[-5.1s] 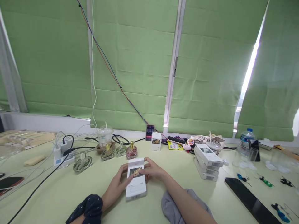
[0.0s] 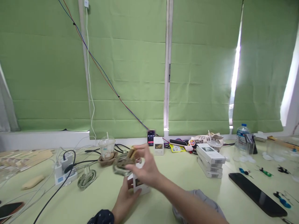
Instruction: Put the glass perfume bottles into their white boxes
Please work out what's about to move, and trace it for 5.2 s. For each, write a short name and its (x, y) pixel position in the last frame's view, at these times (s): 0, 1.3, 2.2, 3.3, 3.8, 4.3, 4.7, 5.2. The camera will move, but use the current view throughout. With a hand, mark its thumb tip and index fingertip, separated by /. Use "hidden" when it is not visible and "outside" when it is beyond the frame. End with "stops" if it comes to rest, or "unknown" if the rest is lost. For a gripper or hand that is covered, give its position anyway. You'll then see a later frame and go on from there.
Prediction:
white perfume box with yellow-brown picture: (139, 183) (148, 185) (146, 184) (147, 185) (147, 184) stops
yellowish glass perfume bottle with gold cap: (124, 164) (147, 170) (146, 172) hidden hidden hidden hidden hidden
left hand: (142, 186)/(134, 172) (148, 183)/(142, 170) (148, 183)/(146, 176) (147, 185)/(146, 175) (143, 184)/(135, 170) (144, 184)/(140, 174) (143, 183)/(142, 177) (144, 177)/(145, 172)
right hand: (126, 168)/(133, 150) (148, 178)/(147, 162) (147, 175)/(146, 173) (152, 176)/(148, 169) (154, 180)/(150, 172) (155, 181)/(150, 172) (154, 180)/(147, 169) (151, 171)/(150, 169)

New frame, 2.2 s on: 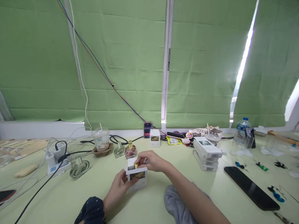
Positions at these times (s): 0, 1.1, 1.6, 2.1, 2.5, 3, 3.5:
left hand: (138, 177)/(137, 170) (138, 178)/(137, 168) (134, 178)/(126, 164) (134, 178)/(131, 168) (133, 177)/(133, 170) (135, 171)/(136, 166) (135, 171)/(135, 164)
right hand: (138, 169)/(137, 167) (142, 171)/(138, 163) (145, 175)/(141, 167) (146, 175)/(140, 166) (145, 175)/(138, 163) (141, 166)/(140, 163) (141, 161)/(141, 161)

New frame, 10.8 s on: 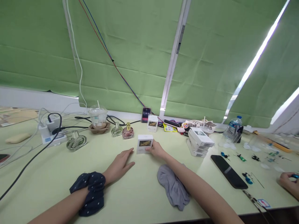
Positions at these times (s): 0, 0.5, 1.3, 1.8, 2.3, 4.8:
white perfume box with yellow-brown picture: (145, 144) (152, 129) (154, 127) stops
white perfume box with green picture: (201, 137) (201, 137) (201, 137) (201, 137) (202, 136) (138, 160)
left hand: (133, 161)/(135, 150) (133, 161)/(135, 154) (134, 161)/(136, 156) stops
right hand: (147, 149)/(146, 142) (153, 134)/(153, 130) (156, 135)/(157, 134) (162, 153)/(163, 149) (201, 138)/(212, 135) (148, 144)/(149, 141)

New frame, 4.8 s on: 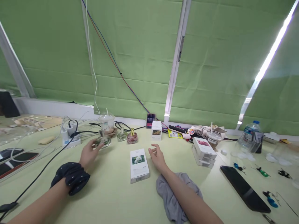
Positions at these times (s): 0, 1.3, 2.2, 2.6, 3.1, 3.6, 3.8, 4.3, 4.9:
white perfume box with green picture: (139, 166) (139, 164) (140, 177) (140, 177) (140, 176) (139, 171) (139, 165) (141, 162) (144, 164)
round clear perfume bottle with silver cap: hidden (150, 150) (148, 152) (149, 153) (149, 155) (148, 151) (149, 147) (147, 151) (145, 154)
right hand: (149, 149)/(151, 146) (152, 150)/(156, 142) (147, 153)/(156, 142) (147, 155)/(155, 143) (147, 156)/(154, 144) (148, 155)/(154, 139) (148, 153)/(154, 137) (146, 155)/(151, 140) (144, 159)/(145, 144)

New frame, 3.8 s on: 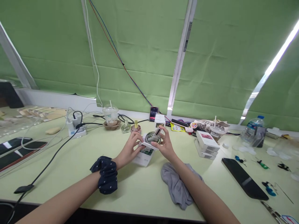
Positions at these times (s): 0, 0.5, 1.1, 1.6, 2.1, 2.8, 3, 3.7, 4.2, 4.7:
round clear perfume bottle with silver cap: (153, 138) (151, 141) (149, 144) (148, 144) (147, 145) hidden hidden hidden hidden hidden
left hand: (145, 144)/(143, 143) (145, 161)/(147, 152) (151, 156)/(152, 148) (151, 156)/(152, 148) (151, 156)/(151, 149) (151, 156)/(150, 149) (149, 156)/(149, 148) (144, 152)/(145, 148) (145, 146)/(145, 143) (145, 146)/(142, 138)
right hand: (152, 143)/(158, 128) (151, 145)/(155, 131) (149, 148)/(149, 135) (148, 147)/(148, 136) (150, 146)/(148, 138) (150, 145)/(149, 144) (151, 146)/(151, 139) (156, 142)/(155, 140) (153, 140)/(152, 147) (155, 140)/(152, 142)

